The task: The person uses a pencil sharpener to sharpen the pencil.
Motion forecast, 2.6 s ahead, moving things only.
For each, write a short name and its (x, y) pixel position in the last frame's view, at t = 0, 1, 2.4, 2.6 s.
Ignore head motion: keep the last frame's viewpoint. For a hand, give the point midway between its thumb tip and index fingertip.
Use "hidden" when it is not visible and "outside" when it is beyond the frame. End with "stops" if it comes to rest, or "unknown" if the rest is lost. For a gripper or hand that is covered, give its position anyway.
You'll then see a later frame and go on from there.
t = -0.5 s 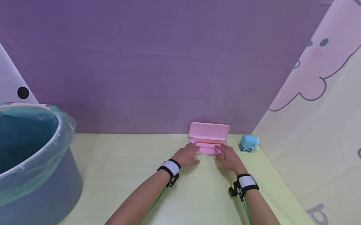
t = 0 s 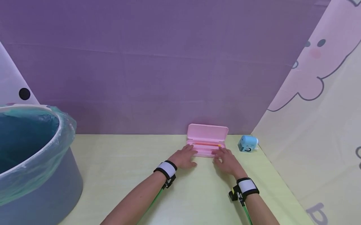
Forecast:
pink pencil case: (207, 141) (189, 149) (158, 159) (158, 159)
left hand: (194, 155) (175, 165) (140, 173) (146, 170)
right hand: (209, 153) (192, 165) (166, 172) (173, 166)

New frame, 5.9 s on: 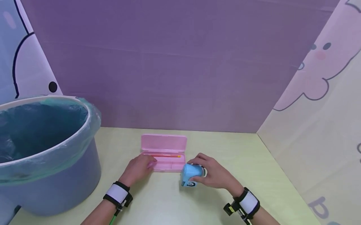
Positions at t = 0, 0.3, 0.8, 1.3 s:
blue crank pencil sharpener: (192, 175) (180, 188) (174, 196) (174, 196)
right hand: (187, 170) (175, 182) (168, 191) unknown

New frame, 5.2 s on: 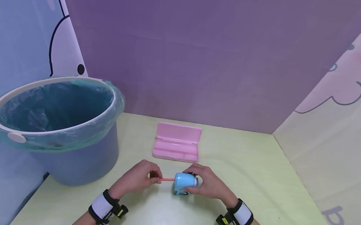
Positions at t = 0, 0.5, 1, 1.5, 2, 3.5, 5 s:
orange pencil: (162, 179) (164, 176) (171, 176) (168, 175) (158, 173) stops
left hand: (160, 177) (164, 174) (169, 172) (177, 166) (186, 182) stops
right hand: (181, 179) (181, 176) (181, 174) (193, 168) (193, 184) (198, 189) (199, 174)

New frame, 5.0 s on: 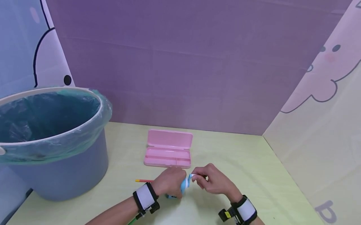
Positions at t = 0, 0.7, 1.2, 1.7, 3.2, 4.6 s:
right hand: (190, 177) (190, 173) (189, 170) (189, 169) (188, 177) (187, 191)

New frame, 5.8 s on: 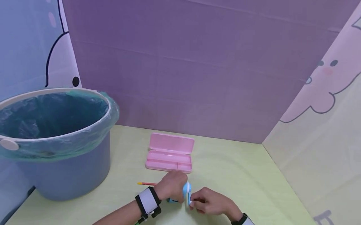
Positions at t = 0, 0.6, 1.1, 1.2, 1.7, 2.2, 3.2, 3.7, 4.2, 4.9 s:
right hand: (189, 201) (191, 200) (193, 195) (193, 193) (193, 192) (193, 190) (192, 180) (191, 176) stops

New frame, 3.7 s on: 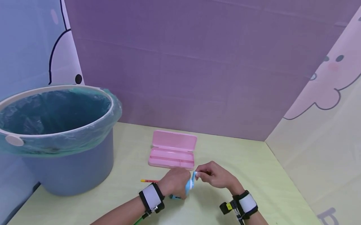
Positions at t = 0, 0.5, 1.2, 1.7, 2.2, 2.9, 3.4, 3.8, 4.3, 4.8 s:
right hand: (194, 173) (193, 171) (192, 171) (192, 173) (191, 174) (191, 178) (193, 181) (191, 183) (192, 186) (190, 190)

